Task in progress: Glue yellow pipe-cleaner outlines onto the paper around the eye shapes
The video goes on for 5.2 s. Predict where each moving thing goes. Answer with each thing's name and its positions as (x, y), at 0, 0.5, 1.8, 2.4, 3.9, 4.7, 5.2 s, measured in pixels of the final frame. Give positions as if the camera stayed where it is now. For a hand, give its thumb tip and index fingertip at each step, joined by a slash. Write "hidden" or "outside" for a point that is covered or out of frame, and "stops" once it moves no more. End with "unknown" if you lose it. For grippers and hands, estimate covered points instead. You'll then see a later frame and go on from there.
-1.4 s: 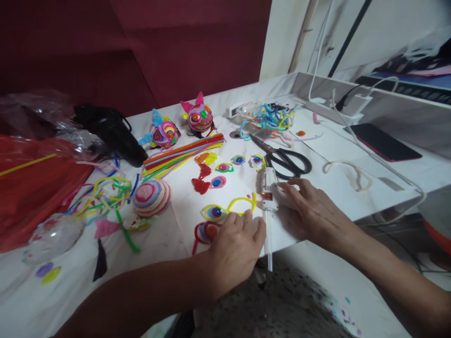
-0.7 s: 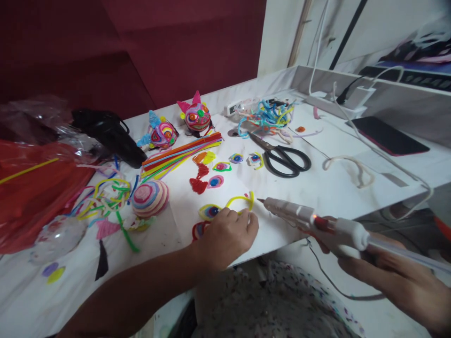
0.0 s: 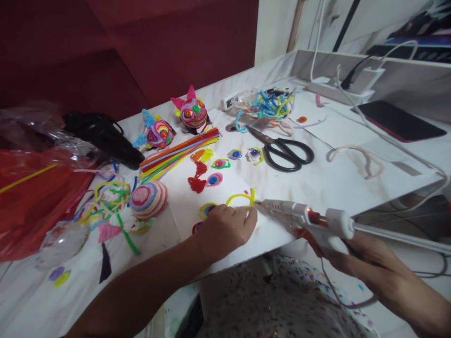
white hot glue gun: (310, 221) (308, 219) (305, 222) (305, 228) (306, 234) (299, 236) (296, 238)
left hand: (248, 214)/(250, 210) (245, 213)/(244, 217) (246, 215)/(244, 222) (248, 215)/(249, 216) (235, 208)/(237, 214) (235, 208)/(237, 212) (236, 207)/(241, 207)
right hand: (322, 251)/(307, 241) (322, 252)/(309, 248) (315, 248)/(307, 248) (315, 256)/(293, 233) (316, 265)/(300, 250) (311, 266)/(293, 241) (307, 267)/(290, 239)

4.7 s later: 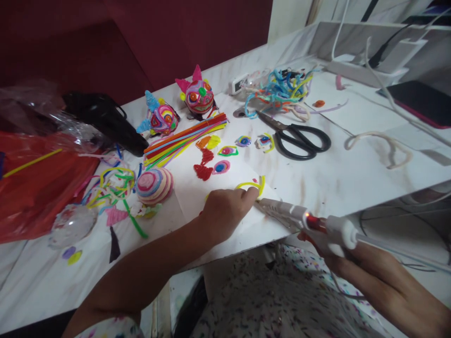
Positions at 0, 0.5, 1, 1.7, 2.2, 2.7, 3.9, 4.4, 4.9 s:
white hot glue gun: (311, 224) (309, 225) (313, 226) (327, 230) (314, 233) (301, 236) (274, 235) (271, 236) (266, 234)
left hand: (243, 195)/(245, 200) (244, 194)/(249, 194) (242, 196)/(249, 190) (238, 186)/(241, 185) (230, 192)/(236, 195) (231, 195)/(233, 201) stops
right hand: (322, 254)/(302, 229) (318, 255)/(299, 227) (325, 259)/(305, 234) (337, 265)/(317, 239) unknown

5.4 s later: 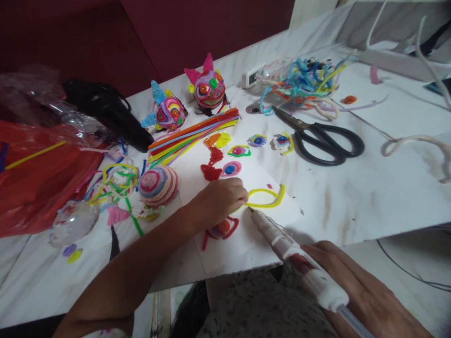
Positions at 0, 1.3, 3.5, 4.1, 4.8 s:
white hot glue gun: (298, 261) (324, 268) hidden (353, 138) (350, 143)
right hand: (323, 298)/(311, 247) outside/(325, 261) unknown

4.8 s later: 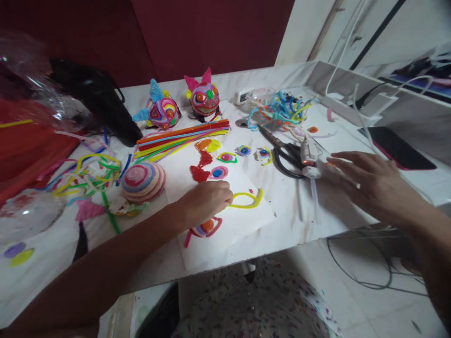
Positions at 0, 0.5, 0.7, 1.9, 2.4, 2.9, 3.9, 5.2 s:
left hand: (229, 200)/(227, 208) (230, 201)/(227, 208) (231, 200)/(227, 208) (230, 200)/(227, 208) (226, 200)/(230, 205) (224, 204)/(240, 206) (229, 206)/(240, 208) (229, 208)/(241, 210)
right hand: (330, 181)/(319, 166) (260, 196)/(253, 197) (258, 194)/(252, 196) (254, 190)/(255, 198) (250, 192)/(256, 196) (250, 192)/(257, 196) (250, 189)/(256, 194) (252, 190)/(260, 196)

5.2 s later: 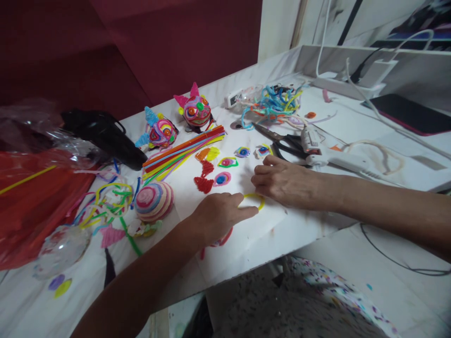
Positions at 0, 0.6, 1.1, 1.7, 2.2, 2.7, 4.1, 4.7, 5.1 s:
left hand: (238, 213)/(251, 212) (239, 212)/(254, 211) (234, 212)/(253, 208) (238, 201)/(243, 204) (239, 202)/(242, 205) (247, 210)/(241, 208) (246, 206)/(242, 208) (239, 202)/(240, 206) (239, 198)/(244, 201)
right hand: (259, 191)/(267, 196) (261, 188)/(267, 193) (264, 191)/(257, 189) (266, 193)/(258, 191) (265, 194)/(254, 190) (267, 196)/(253, 190) unknown

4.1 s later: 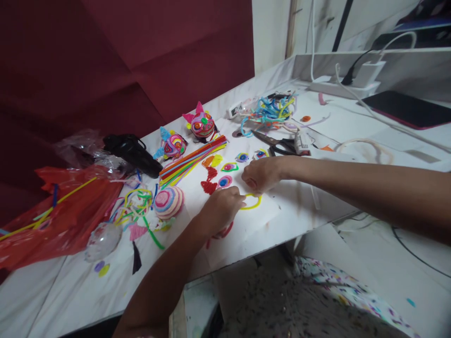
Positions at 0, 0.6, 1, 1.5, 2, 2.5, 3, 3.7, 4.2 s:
left hand: (245, 204)/(242, 207) (238, 201)/(241, 204) (237, 197)/(243, 200) (237, 196)/(240, 202) (236, 199)/(238, 206) (243, 196)/(250, 194) (256, 202)/(258, 200) (236, 193)/(250, 191) (239, 194)/(249, 192)

